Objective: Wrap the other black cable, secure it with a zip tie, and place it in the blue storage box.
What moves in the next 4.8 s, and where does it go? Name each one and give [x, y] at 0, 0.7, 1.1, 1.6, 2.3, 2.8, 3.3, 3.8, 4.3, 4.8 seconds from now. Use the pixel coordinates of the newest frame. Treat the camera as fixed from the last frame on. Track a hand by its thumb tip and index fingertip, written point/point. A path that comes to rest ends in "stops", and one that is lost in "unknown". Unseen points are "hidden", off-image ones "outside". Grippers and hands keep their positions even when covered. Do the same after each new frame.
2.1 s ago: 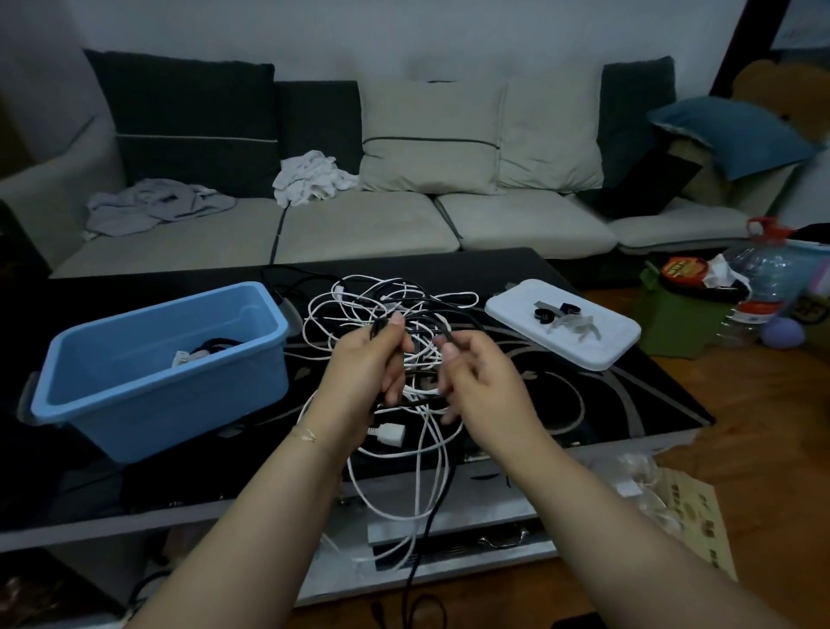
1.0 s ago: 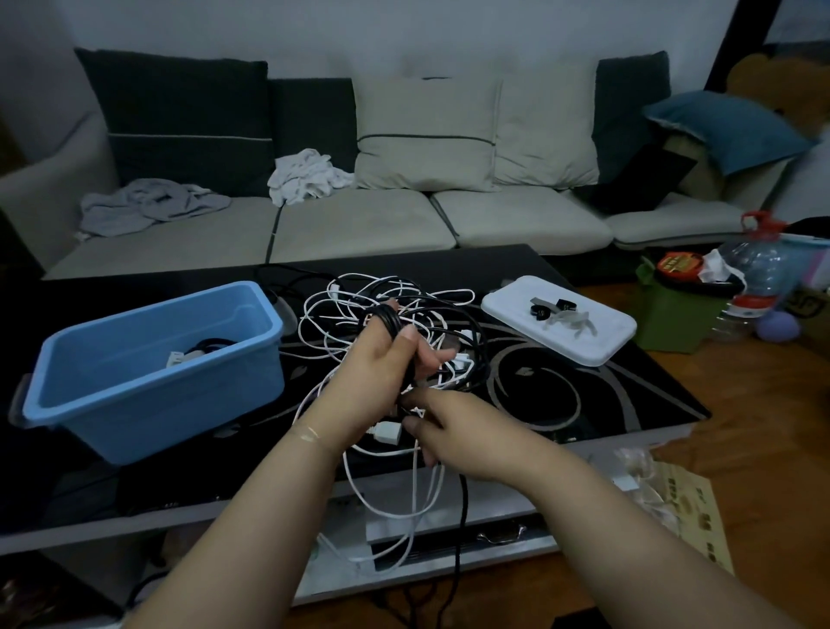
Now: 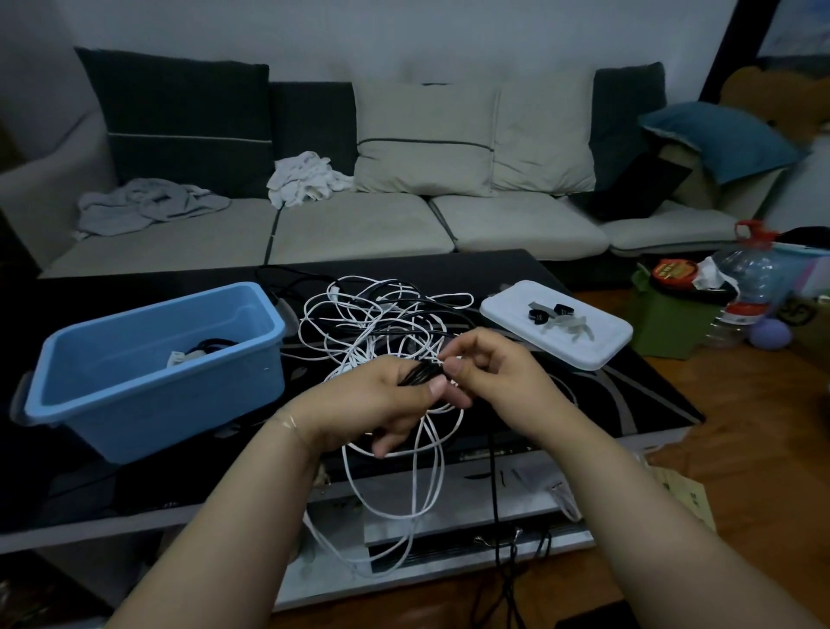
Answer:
black cable: [421, 374] [373, 359] [376, 327] [408, 354] [436, 375] [371, 361] [391, 327] [422, 375] [377, 377] [401, 372]
left hand: [449, 382]/[465, 404] [382, 303]/[406, 295] [393, 307]/[391, 288] [436, 370]/[415, 389] [426, 332]/[474, 364] [389, 319]/[405, 306] [425, 343]/[406, 296] [465, 377]/[418, 408] [392, 403]/[384, 397] [418, 390]/[416, 390]
right hand: [439, 365]/[440, 359] [397, 428]/[379, 369] [394, 425]/[385, 428] [423, 412]/[429, 401] [445, 343]/[447, 346] [405, 408]/[393, 404] [393, 427]/[403, 433] [398, 443]/[405, 419] [454, 380]/[484, 402] [413, 393]/[436, 406]

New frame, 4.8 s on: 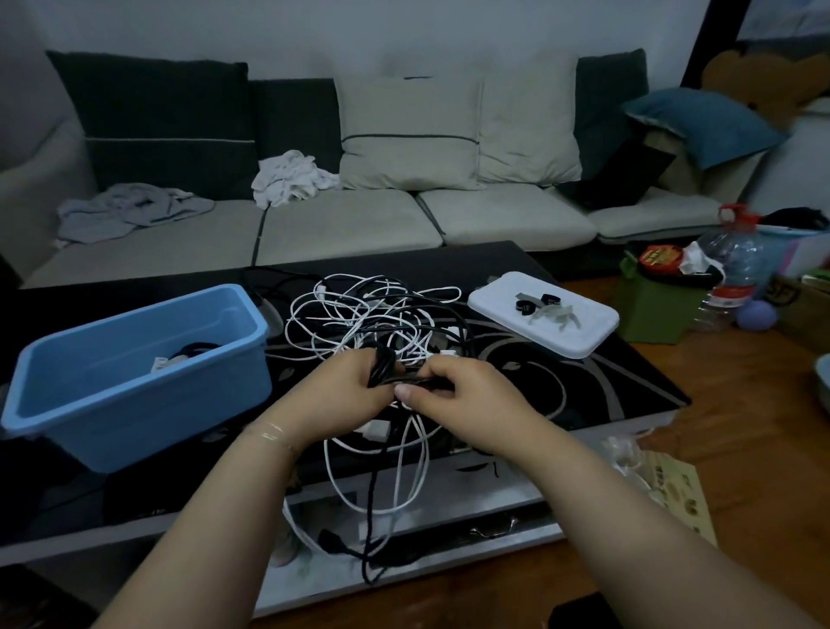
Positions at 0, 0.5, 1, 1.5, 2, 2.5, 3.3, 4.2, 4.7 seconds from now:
black cable: [384, 367] [389, 366] [378, 362] [407, 364] [374, 328] [386, 355] [342, 328] [329, 338] [377, 314]
left hand: [402, 385]/[401, 385] [401, 382]/[396, 381] [403, 377]/[399, 390] [401, 325]/[453, 390] [361, 280]/[431, 298] [356, 293]/[430, 319] [324, 286]/[389, 280] [302, 285]/[357, 277] [405, 315]/[410, 315]
right hand: [395, 387]/[420, 400] [450, 387]/[434, 373] [414, 383]/[417, 383] [427, 331]/[433, 389] [429, 370]/[414, 372] [419, 337]/[397, 341] [425, 341]/[431, 359] [388, 418]/[400, 422] [393, 432]/[390, 420]

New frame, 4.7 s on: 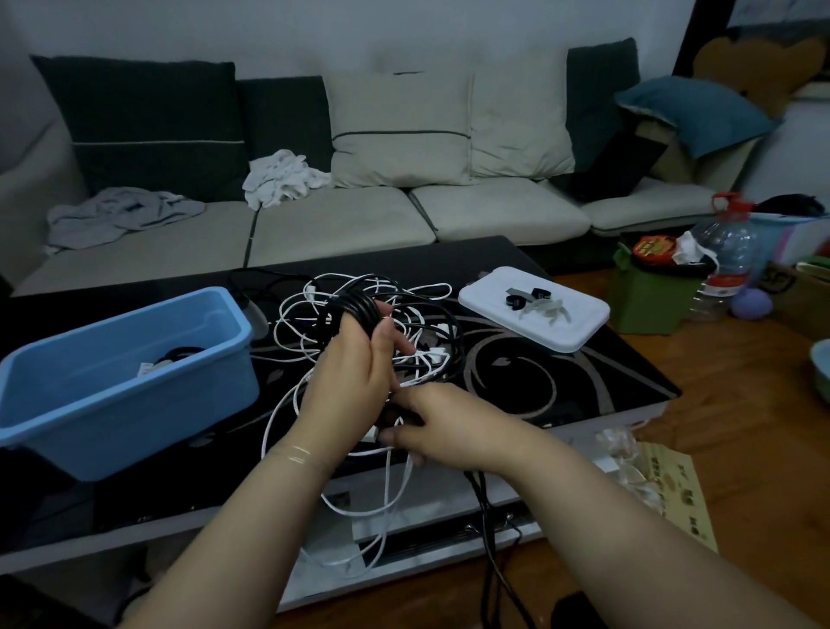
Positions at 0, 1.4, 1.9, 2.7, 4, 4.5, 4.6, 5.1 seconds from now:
black cable: [357, 314] [380, 369] [395, 357] [396, 371] [361, 346] [367, 327] [369, 341] [362, 349]
left hand: [383, 315]/[390, 314] [418, 390]/[403, 401] [417, 353]/[447, 379] [387, 328]/[427, 320] [388, 318]/[377, 294] [405, 324]/[395, 309] [400, 325]/[413, 354] [340, 306]/[377, 362]
right hand: [375, 433]/[374, 421] [397, 357]/[432, 377] [421, 325]/[418, 361] [420, 332]/[401, 327] [370, 423]/[373, 407] [380, 426]/[379, 416] [382, 431]/[382, 417] [416, 335]/[427, 344]

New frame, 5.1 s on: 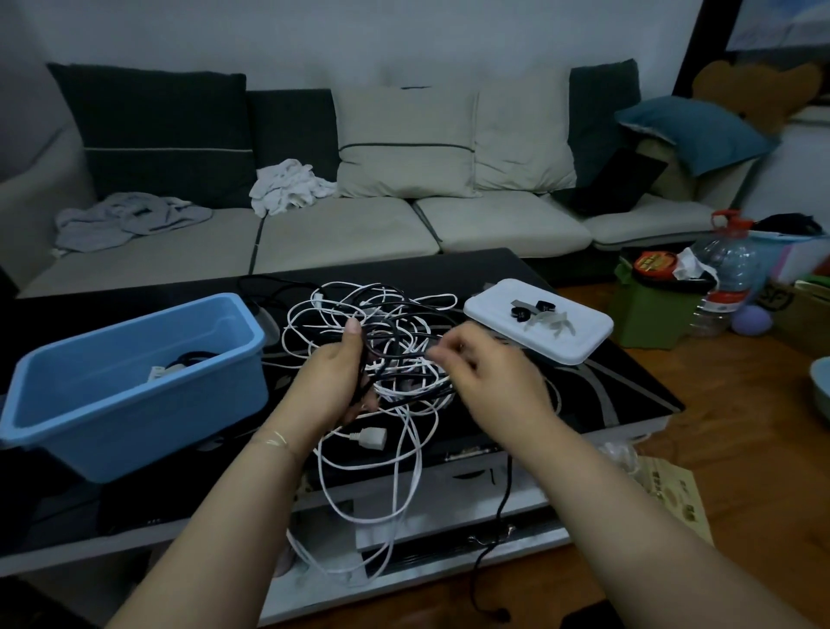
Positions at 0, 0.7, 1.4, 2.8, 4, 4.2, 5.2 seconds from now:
black cable: [376, 357] [374, 366] [408, 389] [354, 327] [424, 394] [398, 367] [360, 328]
left hand: [356, 314]/[389, 370] [371, 316]/[396, 344] [423, 360]/[461, 351] [392, 311]/[385, 306] [435, 345]/[477, 391] [390, 321]/[456, 358] [371, 310]/[409, 320]
right hand: [430, 344]/[440, 353] [393, 372]/[393, 373] [438, 346]/[413, 351] [372, 418]/[381, 433] [446, 344]/[444, 361] [432, 362]/[418, 375] [378, 430]/[387, 431]

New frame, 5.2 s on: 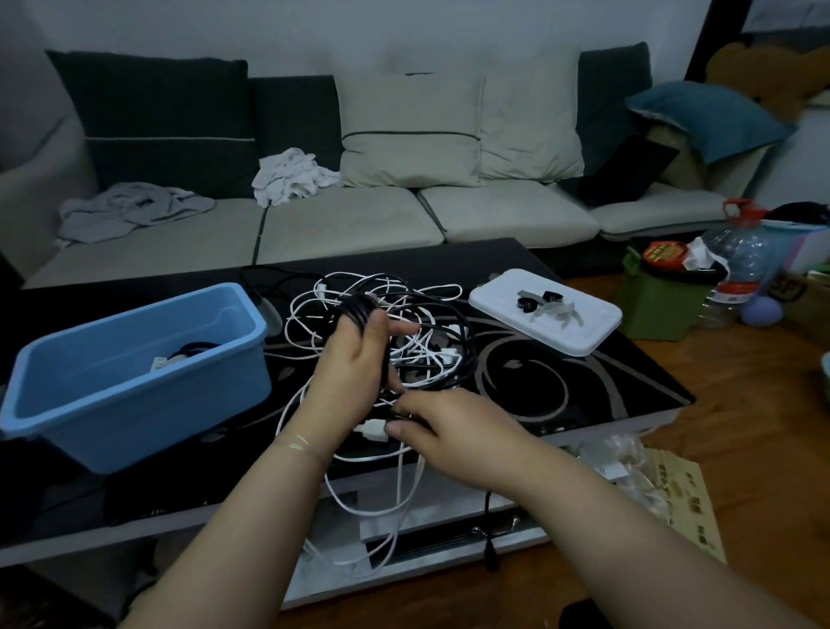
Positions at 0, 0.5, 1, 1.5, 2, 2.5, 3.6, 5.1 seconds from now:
black cable: [363, 318] [411, 367] [424, 366] [334, 335] [391, 351] [426, 393] [463, 378] [417, 359]
black cable tie: [527, 305] [527, 305] [527, 305] [527, 305] [527, 305] [527, 305] [527, 305] [473, 286]
left hand: [374, 300]/[413, 310] [453, 374]/[413, 400] [428, 321]/[492, 358] [307, 297]/[352, 291] [419, 341]/[404, 382] [417, 323]/[451, 410] [471, 321]/[472, 367] [394, 309]/[407, 356]
right hand: [382, 422]/[391, 423] [433, 383]/[458, 378] [476, 323]/[476, 338] [387, 427]/[358, 398] [405, 403]/[423, 400] [433, 354]/[429, 376] [473, 321]/[465, 336] [474, 270]/[470, 277]

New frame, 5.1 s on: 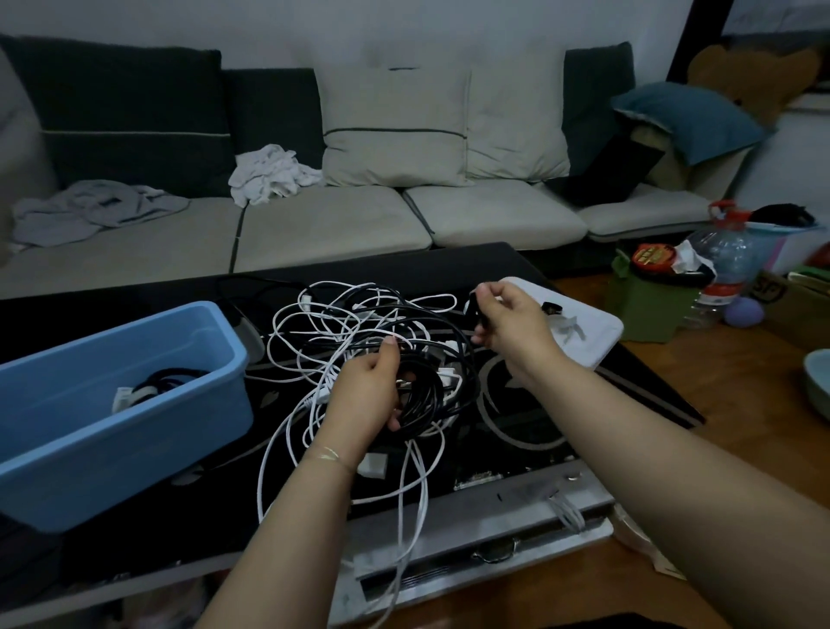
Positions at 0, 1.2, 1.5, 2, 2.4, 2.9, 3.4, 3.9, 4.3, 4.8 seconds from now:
black cable: [418, 389] [427, 411] [427, 417] [423, 417] [422, 441] [468, 431] [473, 434] [473, 429] [479, 458] [481, 443]
black cable tie: [476, 305] [438, 371] [429, 383] [430, 390] [433, 411] [459, 398] [463, 389] [468, 391] [474, 412] [471, 375]
left hand: [392, 334]/[406, 385] [412, 355]/[416, 404] [411, 353]/[433, 394] [407, 360]/[412, 407] [427, 383]/[436, 434] [491, 421]/[459, 436] [484, 405]/[472, 366] [480, 436]/[467, 404] [490, 454]/[485, 413] [479, 410]/[470, 395]
right hand: [477, 288]/[473, 296] [440, 376]/[428, 343] [432, 396]/[413, 356] [422, 409]/[419, 356] [424, 424]/[417, 386] [444, 390]/[447, 395] [445, 373]/[468, 397] [454, 369]/[475, 389] [451, 396]/[491, 417] [461, 351]/[465, 379]

